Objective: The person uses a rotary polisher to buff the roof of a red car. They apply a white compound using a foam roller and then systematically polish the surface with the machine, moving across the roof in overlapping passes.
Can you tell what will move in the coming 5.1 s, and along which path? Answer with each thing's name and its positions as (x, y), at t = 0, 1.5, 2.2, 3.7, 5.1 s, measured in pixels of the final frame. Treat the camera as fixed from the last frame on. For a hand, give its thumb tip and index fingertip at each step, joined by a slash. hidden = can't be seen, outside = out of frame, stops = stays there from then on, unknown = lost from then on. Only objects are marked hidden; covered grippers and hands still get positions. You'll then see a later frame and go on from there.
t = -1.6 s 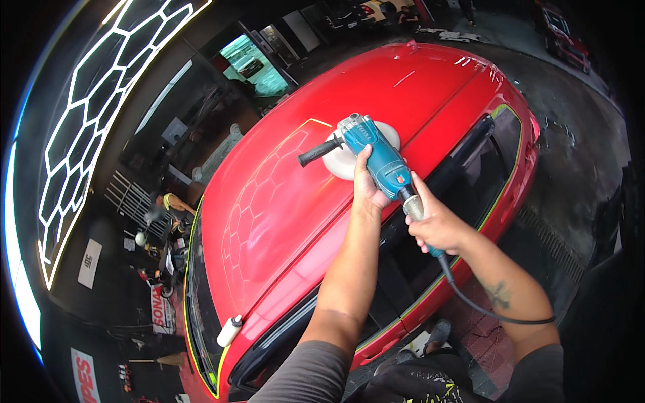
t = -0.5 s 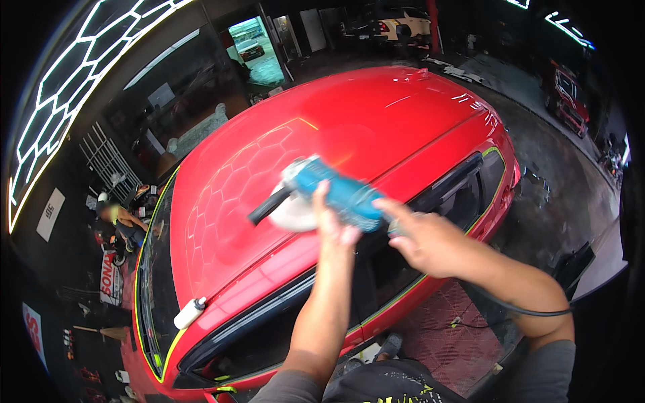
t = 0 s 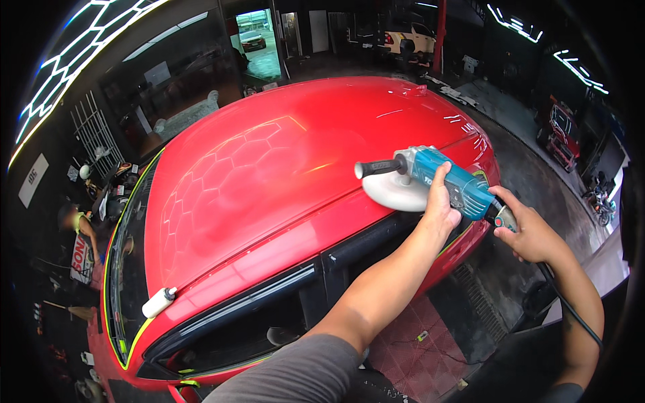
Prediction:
teal rotary polisher with white pad: (438, 176) (411, 175) (288, 242) (426, 181) (415, 188)
left hand: (447, 160)/(454, 165) (421, 150)/(435, 152) (273, 220)/(303, 208) (428, 156)/(448, 159) (411, 167)/(430, 170)
right hand: (500, 234)/(493, 191) (508, 217)/(486, 164) (408, 269)/(370, 208) (505, 226)/(491, 179) (500, 236)/(478, 184)

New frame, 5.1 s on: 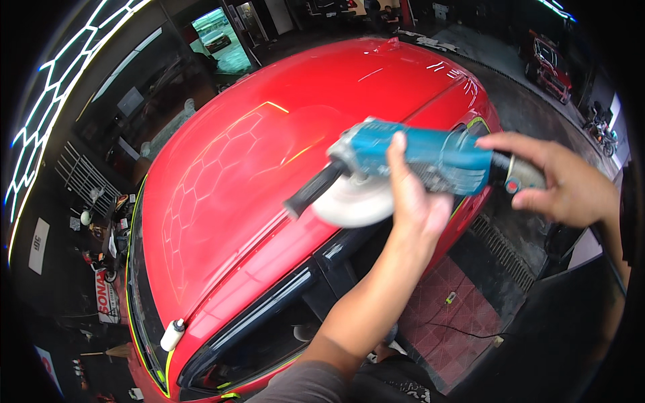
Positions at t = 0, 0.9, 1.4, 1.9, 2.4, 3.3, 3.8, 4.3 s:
teal rotary polisher with white pad: (403, 157) (258, 287) (309, 203) (361, 143) (325, 173) (239, 254) (330, 175) (325, 177)
left hand: (394, 131)/(420, 129) (221, 293)/(250, 260) (280, 201)/(314, 183) (344, 127)/(367, 126) (303, 162)/(329, 155) (213, 257)/(249, 235) (309, 168)/(342, 168) (304, 172)/(334, 172)
right hand: (524, 205)/(485, 141) (373, 344)/(319, 298) (374, 277)/(355, 235) (404, 207)/(401, 165) (374, 248)/(369, 195) (295, 342)/(269, 289) (348, 279)/(358, 215) (348, 280)/(358, 214)

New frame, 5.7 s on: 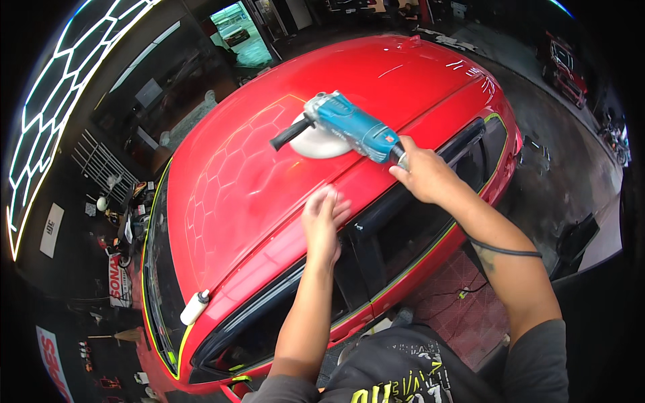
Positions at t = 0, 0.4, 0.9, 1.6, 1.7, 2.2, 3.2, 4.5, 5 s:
teal rotary polisher with white pad: (345, 125) (349, 107) (334, 113) (274, 154) (269, 162) (233, 198) (367, 101) (319, 139) (364, 110)
left hand: (317, 182)/(330, 182) (238, 268)/(232, 267) (246, 266)/(239, 269) (245, 264)/(238, 269) (246, 263)/(238, 269) (241, 265)/(234, 269) (236, 269)/(228, 274) (222, 280)/(218, 288) (221, 283)/(216, 291)
right hand: (390, 173)/(399, 149) (394, 141)/(408, 127) (386, 135)/(390, 103) (333, 166)/(329, 129) (325, 174)/(320, 136) (293, 203)/(280, 168) (421, 123)/(417, 101) (387, 178)/(393, 132) (416, 151)/(426, 115)

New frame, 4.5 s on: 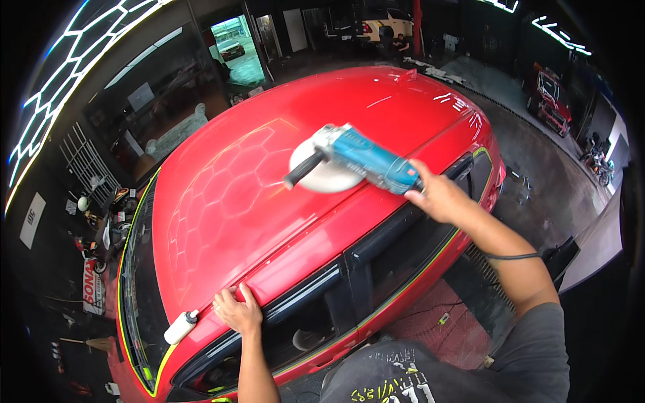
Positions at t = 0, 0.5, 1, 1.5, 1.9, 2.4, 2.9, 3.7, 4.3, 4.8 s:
teal rotary polisher with white pad: (358, 159) (391, 139) (317, 183) (331, 165) (378, 134) (346, 154) (316, 181) (239, 245) (346, 189) (340, 191)
left hand: (241, 284)/(235, 292) (239, 287)/(232, 296) (239, 288)/(233, 295) (238, 287)/(232, 296) (239, 287)/(233, 295) (239, 287)/(234, 295) (264, 234)/(268, 237) (219, 238)/(244, 228) (331, 172)/(351, 176) (324, 168)/(342, 175)
right hand: (412, 194)/(416, 160) (431, 176)/(438, 148) (374, 214)/(375, 180) (383, 195)/(386, 165) (408, 179)/(409, 148) (370, 212)/(373, 165) (342, 250)/(345, 195) (279, 319)/(276, 260) (357, 269)/(368, 222) (349, 267)/(357, 222)

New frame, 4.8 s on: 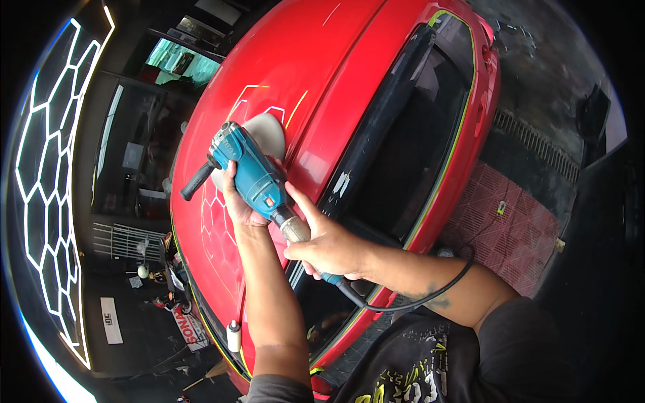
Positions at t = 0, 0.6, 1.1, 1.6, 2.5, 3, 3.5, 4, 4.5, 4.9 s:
teal rotary polisher with white pad: (252, 174) (244, 189) (235, 247) (291, 122) (252, 225) (268, 182) (282, 137) (235, 247) (233, 224) (255, 124)
left hand: (227, 162)/(258, 148) (223, 186)/(252, 169) (217, 253)/(243, 226) (271, 113)/(306, 105) (234, 234)/(261, 204) (247, 181)/(281, 157) (266, 120)/(292, 111) (221, 251)/(246, 225) (220, 228)/(234, 199) (249, 108)/(266, 100)
right hand: (288, 253)/(292, 189) (290, 266)/(287, 205) (295, 314)/(277, 258) (326, 215)/(333, 146) (322, 307)/(300, 241) (327, 272)/(316, 196) (334, 217)/(334, 145) (301, 321)/(281, 258) (305, 260)/(270, 223) (319, 155)/(293, 119)

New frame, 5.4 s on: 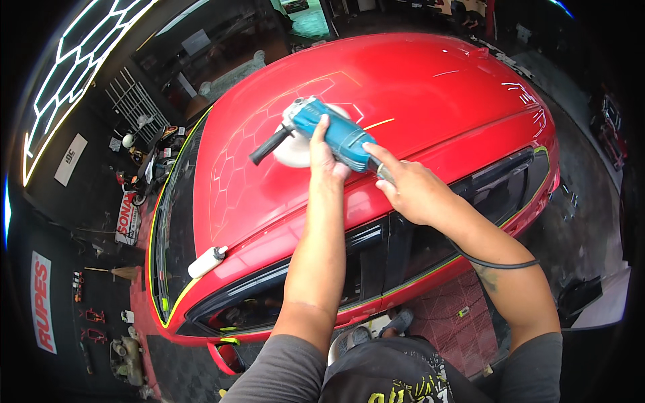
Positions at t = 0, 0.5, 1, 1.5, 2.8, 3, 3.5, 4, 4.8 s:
teal rotary polisher with white pad: (329, 132) (312, 152) (401, 130) (335, 170) (327, 175) (317, 174) (345, 161) (397, 141) (266, 177)
left hand: (325, 115)/(336, 115) (302, 138)/(318, 131) (413, 111)/(416, 112) (339, 158)/(349, 151) (330, 161)/(341, 154) (320, 163)/(327, 156) (353, 151)/(356, 146) (410, 126)/(410, 124) (245, 172)/(273, 158)
right hand: (385, 183)/(374, 145) (384, 196)/(361, 154) (457, 196)/(452, 148) (407, 238)/(391, 189) (405, 237)/(385, 191) (396, 235)/(373, 189) (419, 229)/(403, 182) (458, 214)/(453, 165) (307, 238)/(288, 189)

